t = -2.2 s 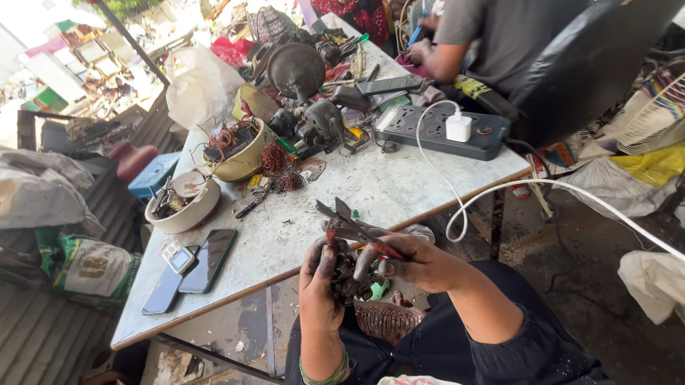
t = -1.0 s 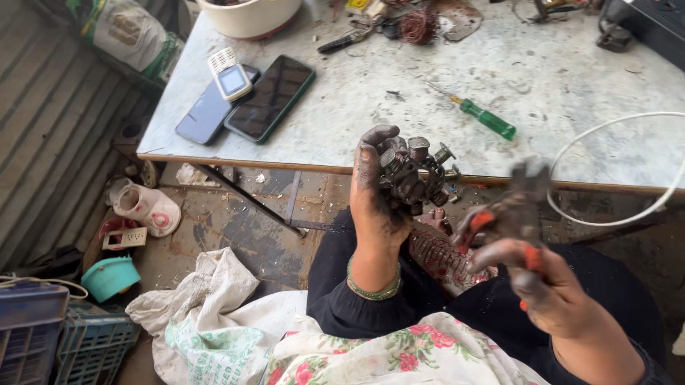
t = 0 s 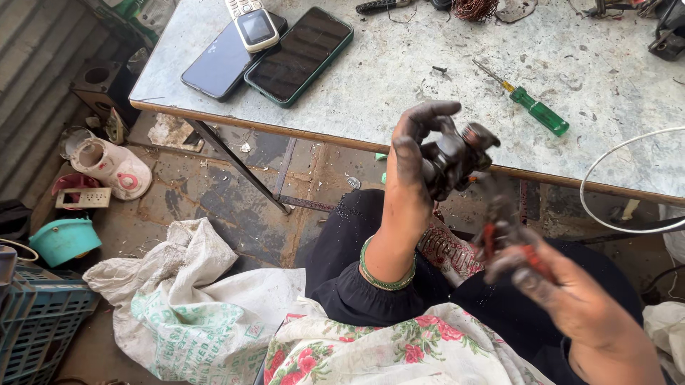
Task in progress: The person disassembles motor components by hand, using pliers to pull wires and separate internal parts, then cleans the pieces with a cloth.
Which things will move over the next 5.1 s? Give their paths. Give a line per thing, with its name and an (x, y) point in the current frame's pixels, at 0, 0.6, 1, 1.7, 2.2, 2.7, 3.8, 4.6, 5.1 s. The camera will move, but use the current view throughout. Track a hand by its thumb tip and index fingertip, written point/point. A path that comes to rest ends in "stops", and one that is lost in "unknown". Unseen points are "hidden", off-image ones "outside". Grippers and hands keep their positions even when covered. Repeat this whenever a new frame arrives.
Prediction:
motor stator with copper coils: (455, 158) (443, 142) (451, 153) (460, 150) (452, 147) (447, 159) (465, 152) (538, 201) (566, 188)
red-handled cutting pliers: (503, 219) (520, 207) (507, 218) (511, 214) (514, 215) (519, 213) (514, 53) stops
left hand: (395, 148)/(451, 108) (409, 124)/(419, 93) (427, 129)/(438, 101) (399, 129)/(449, 100) (369, 131)/(439, 103) (336, 171)/(440, 145) (417, 150)/(436, 112) (514, 200)/(517, 173) (506, 196)/(521, 169)
right hand: (524, 276)/(495, 255) (535, 271)/(507, 265) (516, 278)/(495, 277) (526, 277)/(502, 270) (531, 276)/(506, 271) (531, 272)/(505, 255) (487, 204)/(491, 181) (587, 206)/(595, 185) (620, 190)/(614, 175)

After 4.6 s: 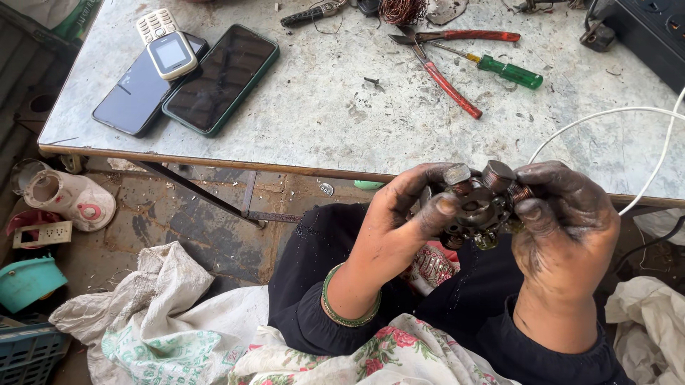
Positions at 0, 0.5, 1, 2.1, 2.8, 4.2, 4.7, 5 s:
motor stator with copper coils: (478, 203) (501, 188) (503, 183) (501, 182) (474, 227) (465, 218) (461, 208) (468, 205)
left hand: (451, 206)/(456, 176) (441, 203)/(460, 172) (443, 210)/(458, 181) (462, 229)/(467, 191) (453, 242)/(445, 183) (469, 270)/(478, 263) (471, 255)/(488, 248) (453, 224)/(465, 201)
right hand: (525, 204)/(532, 181) (553, 186)/(546, 170) (559, 172)/(548, 164) (547, 164)/(511, 161) (494, 193)/(471, 183) (481, 259)/(519, 241) (486, 240)/(509, 230) (491, 225)/(509, 217)

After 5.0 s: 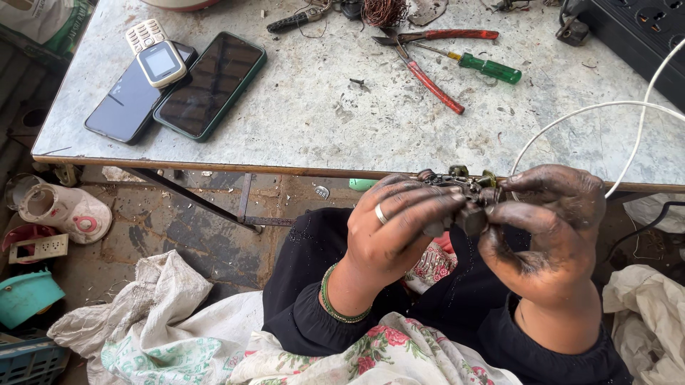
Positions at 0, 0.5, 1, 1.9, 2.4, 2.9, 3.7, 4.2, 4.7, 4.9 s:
motor stator with copper coils: (460, 200) (444, 193) (437, 191) (450, 206) (464, 244) (423, 247) (417, 289) (414, 289) (403, 294) (335, 228)
strand of copper wire: hidden hidden hidden hidden (513, 225) (582, 322) hidden hidden (536, 276) (473, 294)
left hand: (447, 219)/(456, 196) (438, 207)/(433, 176) (439, 209)/(423, 180) (447, 227)/(434, 197) (458, 267)/(457, 227) (420, 245)/(410, 214) (413, 295)/(414, 246) (416, 300)/(423, 266) (390, 304)/(404, 268) (343, 237)/(329, 200)
right hand: (484, 219)/(501, 210) (475, 199)/(479, 190) (469, 189)/(484, 185) (514, 183)/(518, 181) (526, 213)/(525, 207) (587, 308)/(570, 303) (679, 296)/(656, 300) (509, 305)/(512, 279) (566, 278)/(591, 270) (524, 312)/(521, 285)

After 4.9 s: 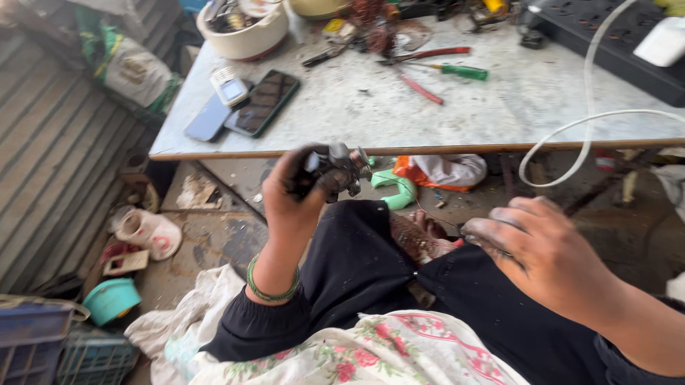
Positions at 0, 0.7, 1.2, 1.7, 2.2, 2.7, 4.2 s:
motor stator with copper coils: (334, 171) (384, 224) (431, 215) (406, 215) (408, 220) (437, 230) (429, 233)
strand of copper wire: (449, 235) (494, 205) (518, 217) (447, 197) (479, 206) hidden hidden
left hand: (340, 179)/(329, 149) (384, 235)/(377, 191) (435, 218)/(437, 188) (414, 228)/(407, 188) (418, 232)/(418, 194) (442, 230)/(445, 210) (429, 226)/(428, 204)
right hand: (496, 251)/(484, 221) (491, 225)/(495, 222) (492, 218)/(486, 203) (472, 215)/(460, 188) (502, 204)/(496, 202) (542, 191)/(545, 164) (458, 225)/(452, 211)

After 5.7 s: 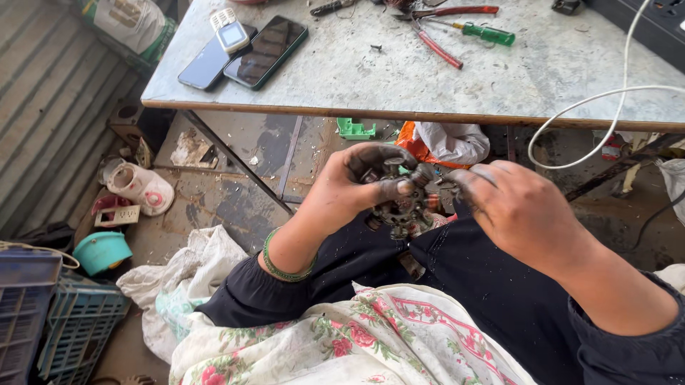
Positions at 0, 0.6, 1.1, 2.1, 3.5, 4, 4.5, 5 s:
motor stator with copper coils: (407, 196) (424, 187) (417, 172) (435, 189) (464, 241) (462, 222) (461, 211) (456, 234)
strand of copper wire: (447, 184) (471, 179) (463, 194) (471, 207) (520, 242) (529, 244) (513, 248) (524, 265)
left hand: (405, 190)/(408, 161) (415, 200)/(422, 156) (410, 189)/(411, 149) (450, 195)/(428, 173) (475, 257)/(477, 218) (470, 245)/(469, 203) (466, 230)/(462, 193) (466, 245)/(472, 211)
right hand: (472, 207)/(460, 172) (496, 175)/(487, 184) (484, 223)/(479, 210) (487, 238)/(483, 224) (530, 208)/(527, 204) (539, 268)/(554, 239) (515, 269)/(534, 268) (550, 283)/(563, 267)

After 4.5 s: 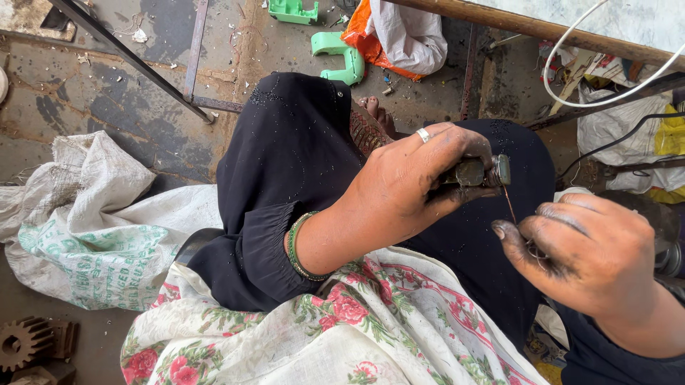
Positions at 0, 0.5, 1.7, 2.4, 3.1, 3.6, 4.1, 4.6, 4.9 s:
motor stator with copper coils: (473, 173) (464, 204) (469, 157) (426, 160) (466, 222) (461, 198) (491, 180) (446, 183) (431, 137)
strand of copper wire: (511, 207) (516, 224) (514, 181) (477, 181) hidden hidden (533, 205) (502, 205) (613, 56)
left hand: (473, 196)/(482, 151) (477, 220)/(488, 174) (473, 180)/(477, 136) (448, 176)/(430, 147) (470, 215)/(468, 220) (467, 190)/(465, 185) (479, 195)/(482, 170) (419, 187)/(438, 168) (405, 131)/(422, 114)
right hand: (509, 232)/(535, 234) (541, 244)/(563, 230) (524, 199)/(549, 203) (494, 207)/(516, 202) (552, 237)/(566, 224) (598, 258)/(599, 222) (621, 215)/(615, 193) (577, 208)/(574, 183) (604, 167)/(653, 8)

